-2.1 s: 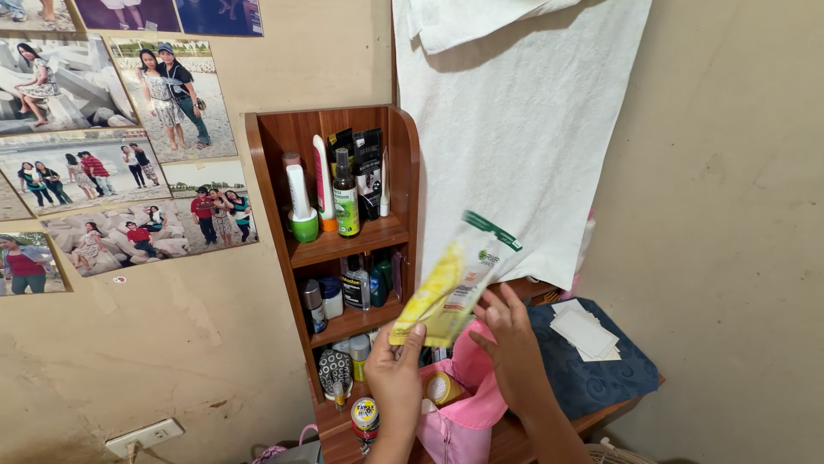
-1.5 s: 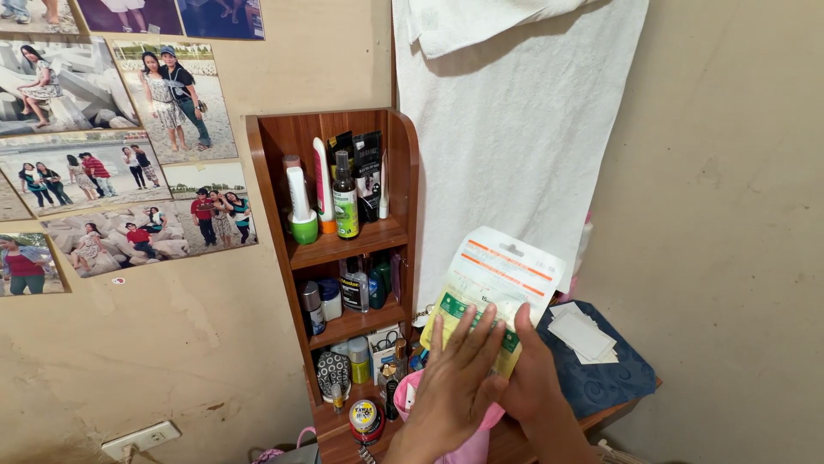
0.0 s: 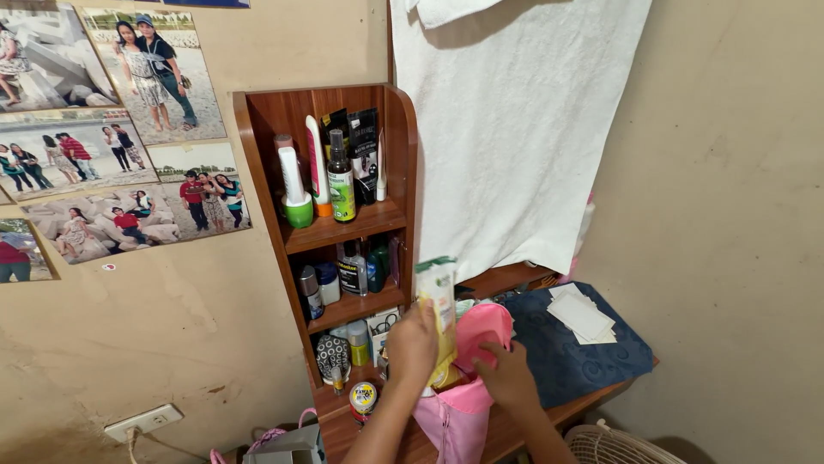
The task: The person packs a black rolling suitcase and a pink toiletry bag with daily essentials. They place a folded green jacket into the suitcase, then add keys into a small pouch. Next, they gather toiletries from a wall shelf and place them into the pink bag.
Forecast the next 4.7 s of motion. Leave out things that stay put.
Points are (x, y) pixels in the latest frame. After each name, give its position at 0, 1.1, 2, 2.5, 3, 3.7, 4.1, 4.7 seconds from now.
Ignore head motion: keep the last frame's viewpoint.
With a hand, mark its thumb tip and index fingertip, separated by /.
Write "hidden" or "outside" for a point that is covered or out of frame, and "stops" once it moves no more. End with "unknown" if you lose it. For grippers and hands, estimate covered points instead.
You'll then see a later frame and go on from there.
black and gold facial mask tube: (333, 131) (333, 131) (333, 131) (333, 131) (333, 125) (331, 114) (341, 37) (479, 321)
pink toiletry bag: (458, 402) (464, 403) (463, 400) (463, 385) (459, 367) (458, 361) (448, 386) (448, 386)
left hand: (429, 303)/(427, 315) (484, 379)/(473, 388) (404, 259)/(390, 243) (334, 154)/(314, 137) (366, 124)/(346, 105) (336, 42)/(330, 59) outside (523, 290)/(505, 245)
right hand: (479, 363)/(487, 344) (495, 387)/(495, 343) (482, 375)/(480, 358) (491, 357)/(504, 337) (479, 339)/(484, 323) (482, 347)/(488, 333) (480, 318)/(479, 301) (524, 288)/(477, 282)

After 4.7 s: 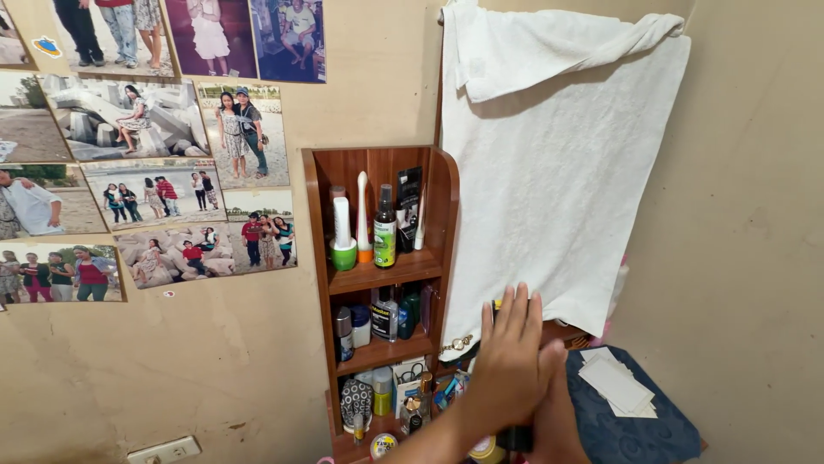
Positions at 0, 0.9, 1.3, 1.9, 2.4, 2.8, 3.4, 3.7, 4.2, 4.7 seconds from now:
black and gold facial mask tube: (512, 380) (547, 402) (554, 405) (548, 410) (566, 419) (547, 417) (543, 391) (537, 397) (525, 408) (502, 413)
small pale pink and white tube: (420, 222) (423, 206) (411, 207) (445, 387) (460, 400) (465, 395) (476, 413) hidden hidden hidden
pink toiletry bag: (503, 441) (503, 441) (503, 441) (503, 441) (503, 441) (503, 441) (503, 441) (503, 441) outside outside
left hand: (561, 352)/(542, 304) (443, 200)/(433, 209) (420, 232)/(407, 211) (437, 362)/(445, 362) (456, 390)/(464, 383) (459, 378)/(470, 384) (483, 410)/(475, 405) (501, 416)/(494, 412) outside/(491, 457) outside/(476, 459)
right hand: (559, 349)/(510, 339) (564, 386)/(504, 396) (569, 382)/(514, 402) (561, 386)/(519, 403) (580, 396)/(537, 409) (562, 394)/(523, 412) (534, 389)/(534, 368) (528, 400)/(531, 374) (518, 406)/(521, 385) (500, 418)/(497, 400)

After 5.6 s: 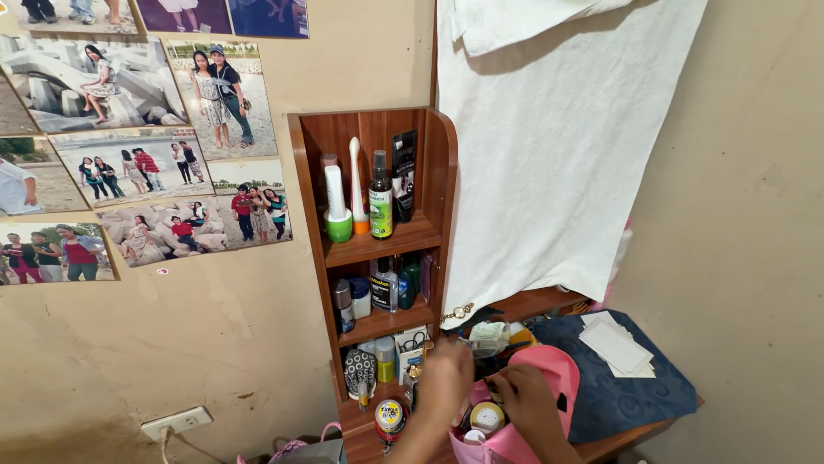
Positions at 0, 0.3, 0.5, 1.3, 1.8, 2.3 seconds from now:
left hand: (468, 353)/(464, 357) (370, 221)/(354, 200) (371, 214)/(349, 193) (367, 217)/(351, 197) (379, 250)/(377, 236) (361, 295)/(353, 287)
right hand: (498, 380)/(498, 381) (498, 383)/(495, 375) (495, 380)/(493, 372) (490, 376)/(485, 367) (503, 380)/(498, 372) (493, 378)/(487, 370)

